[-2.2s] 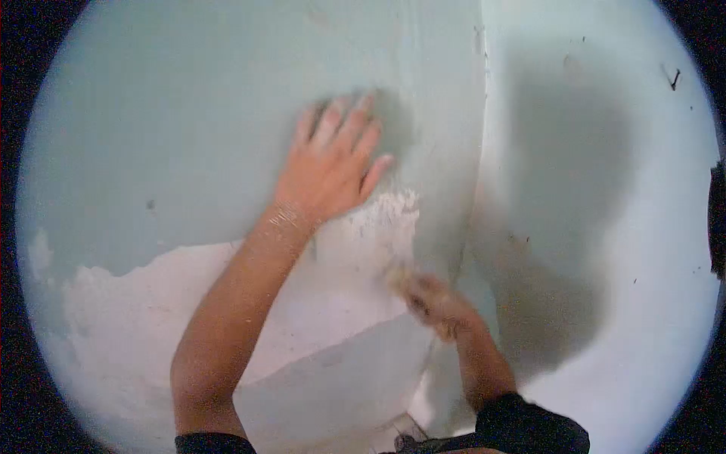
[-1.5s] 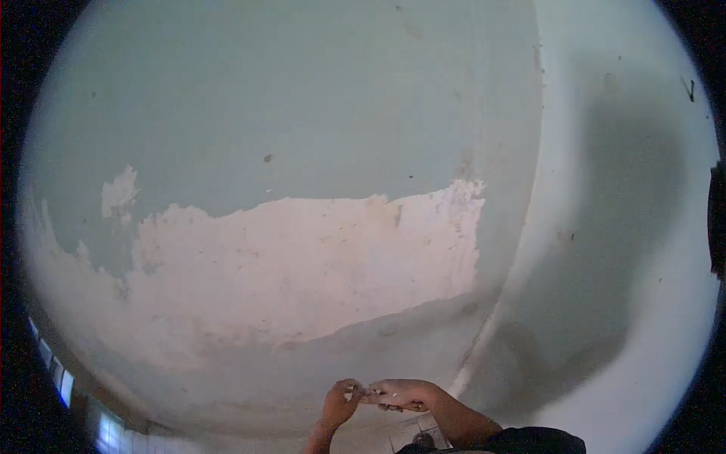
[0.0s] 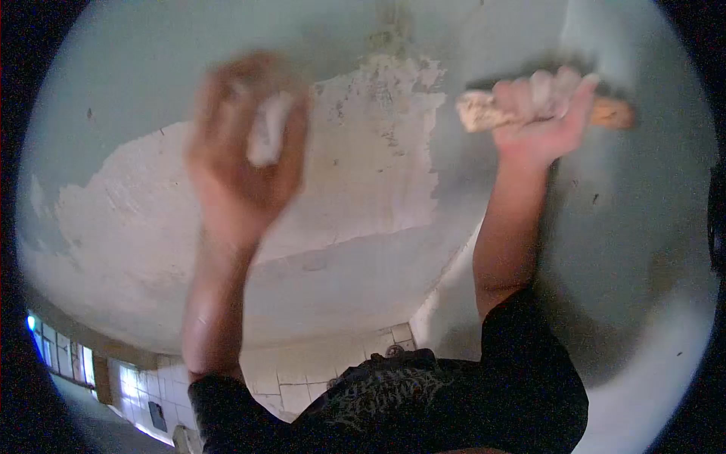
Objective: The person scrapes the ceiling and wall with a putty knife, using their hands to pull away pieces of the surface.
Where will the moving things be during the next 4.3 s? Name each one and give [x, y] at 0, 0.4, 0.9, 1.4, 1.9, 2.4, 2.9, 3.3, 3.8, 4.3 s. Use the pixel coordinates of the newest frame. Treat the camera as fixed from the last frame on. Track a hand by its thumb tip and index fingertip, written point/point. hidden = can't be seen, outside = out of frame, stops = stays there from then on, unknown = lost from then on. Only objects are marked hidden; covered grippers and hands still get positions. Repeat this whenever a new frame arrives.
putty knife with wooden handle: [533, 110] [518, 83] [518, 100] [501, 109] [490, 109] [503, 102] [504, 93] [507, 103] [511, 104] [480, 261]
left hand: [301, 111]/[300, 83] [252, 31]/outside [262, 40]/[251, 2] [261, 47]/[252, 10] [265, 50]/[257, 14] [267, 46]/[258, 4] [264, 46]/[254, 5] [262, 49]/[252, 9] [269, 58]/[237, 25] [387, 202]/[385, 157]
right hand: [593, 83]/[556, 112] [572, 53]/[548, 87] [571, 82]/[547, 112] [552, 88]/[532, 118] [539, 82]/[519, 114] [554, 74]/[529, 108] [544, 63]/[524, 102] [546, 61]/[531, 103] [566, 79]/[544, 116] [505, 276]/[465, 227]

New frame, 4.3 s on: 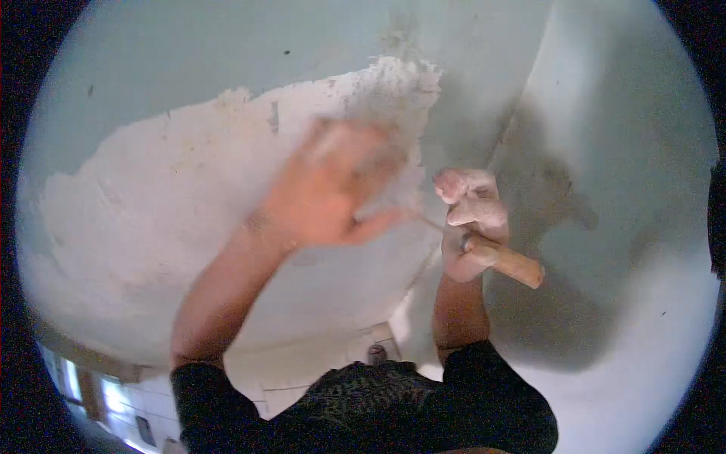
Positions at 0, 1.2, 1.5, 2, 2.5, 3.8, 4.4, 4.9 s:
putty knife with wooden handle: [474, 245] [420, 220] [411, 212] [410, 210] [410, 204] [419, 200] [419, 198] [413, 199]
left hand: [385, 197]/[384, 155] [432, 238]/[422, 192] [433, 230]/[417, 183] [437, 228]/[412, 180] [441, 227]/[416, 175] [447, 222]/[419, 167] [452, 216]/[422, 164] [443, 217]/[414, 165]
right hand: [498, 256]/[458, 217] [422, 203]/[403, 195] [404, 206]/[396, 189] [400, 211]/[391, 196] [399, 205]/[390, 192] [398, 198]/[388, 186] [405, 192]/[395, 182] [396, 196]/[387, 185]

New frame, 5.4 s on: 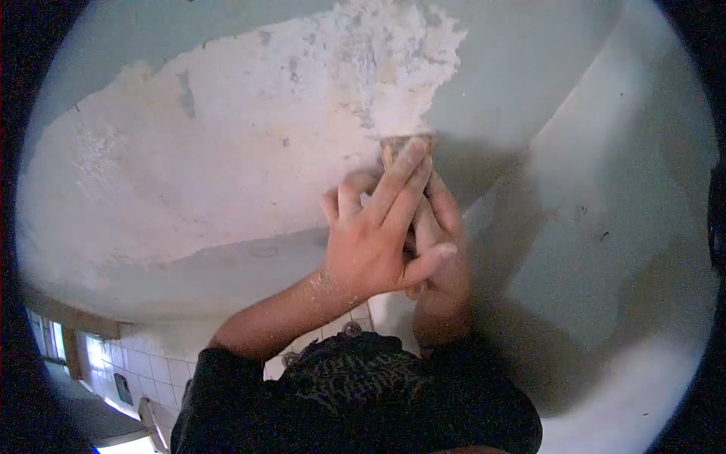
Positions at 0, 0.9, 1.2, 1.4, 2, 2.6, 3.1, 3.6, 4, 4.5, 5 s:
putty knife with wooden handle: [411, 208] [415, 179] [421, 164] [433, 152] [448, 162] [455, 184] [465, 195] [476, 177] [468, 171] [311, 302] [255, 321]
left hand: [450, 245]/[420, 159] [446, 222]/[416, 127] [454, 197]/[425, 105] [465, 188]/[437, 93] [493, 210]/[458, 100] [496, 230]/[468, 121] [510, 233]/[485, 132] [532, 215]/[493, 113] [524, 214]/[485, 113] [261, 309]/[257, 282] [263, 423]/[266, 425]
right hand: [389, 193]/[381, 173] [401, 183]/[392, 164] [403, 152]/[395, 135] [419, 137]/[409, 121] [447, 118]/[431, 101] [455, 146]/[439, 127] [460, 156]/[442, 138] [475, 168]/[454, 152] [467, 166]/[445, 151] [296, 300]/[296, 292] [258, 326]/[258, 322]

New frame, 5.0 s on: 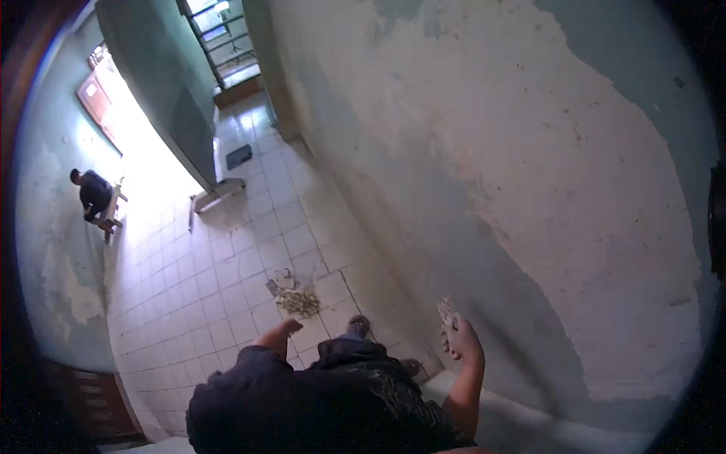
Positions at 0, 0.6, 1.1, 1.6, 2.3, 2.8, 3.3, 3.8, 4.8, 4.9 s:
putty knife with wooden handle: [450, 323] [494, 336] [487, 366] [471, 335] [467, 308] [500, 289] [501, 273] [492, 309] [473, 360] [478, 357]
left hand: [305, 330]/[302, 332] [370, 308]/[367, 304] [482, 337]/[491, 330] [463, 298]/[467, 298] [392, 256]/[395, 257] [392, 258]/[393, 259] [386, 269]/[386, 270] [451, 291]/[466, 301] [464, 321]/[462, 319] [478, 328]/[476, 328]
right hand: [448, 328]/[450, 325] [485, 347]/[491, 341] [485, 377]/[489, 364] [470, 352]/[470, 348] [478, 322]/[479, 321] [513, 303]/[510, 304] [506, 291]/[501, 298] [424, 284]/[436, 287] [472, 372]/[460, 376] [480, 375]/[471, 375]

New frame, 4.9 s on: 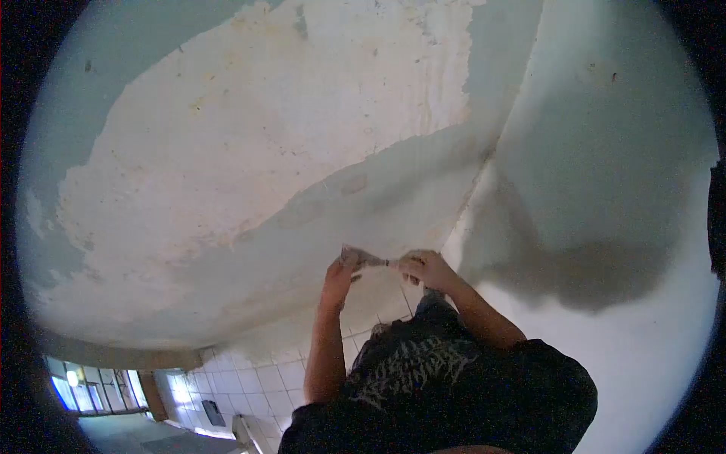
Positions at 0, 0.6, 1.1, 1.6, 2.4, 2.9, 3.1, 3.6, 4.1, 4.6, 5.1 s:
putty knife with wooden handle: [383, 262] [339, 246] [392, 211] [473, 161] [465, 151] [464, 148] [461, 147] [462, 142] [464, 138] [465, 140] [466, 151]
left hand: [352, 260]/[357, 257] [316, 241]/[319, 239] [379, 205]/[380, 199] [468, 162]/[465, 126] [475, 162]/[459, 127] [474, 159]/[455, 121] [473, 158]/[454, 119] [478, 154]/[458, 114] [481, 152]/[458, 111] [479, 151]/[458, 108] [476, 160]/[457, 119]
right hand: [401, 264]/[403, 270] [388, 209]/[391, 192] [388, 224]/[383, 224] [462, 144]/[453, 139] [460, 131]/[445, 129] [459, 127]/[443, 124] [457, 125]/[442, 122] [458, 122]/[447, 116] [458, 118]/[442, 116] [457, 119]/[441, 116] [461, 124]/[446, 128]

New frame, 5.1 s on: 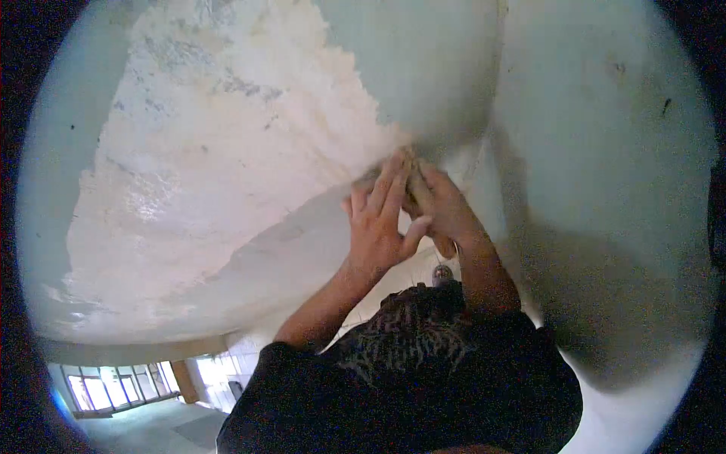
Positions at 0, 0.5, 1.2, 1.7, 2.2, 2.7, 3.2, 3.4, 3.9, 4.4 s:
putty knife with wooden handle: [417, 202] [357, 249] [327, 304] [323, 318] [193, 402] [347, 235] [346, 223] [345, 214] [338, 219] [338, 217]
left hand: [429, 217]/[401, 162] [341, 242]/[348, 244] [290, 291]/[298, 288] [287, 303]/[303, 301] [165, 378]/[165, 363] [368, 263]/[324, 186] [371, 247]/[333, 178] [367, 244]/[329, 173] [362, 250]/[319, 178] [364, 251]/[321, 178]
right hand: [410, 164]/[401, 161] [352, 251]/[350, 244] [332, 317]/[327, 299] [321, 325]/[328, 330] [181, 396]/[186, 384] [343, 210]/[332, 190] [350, 195]/[329, 184] [355, 192]/[335, 182] [350, 197]/[328, 189] [348, 187]/[325, 179]

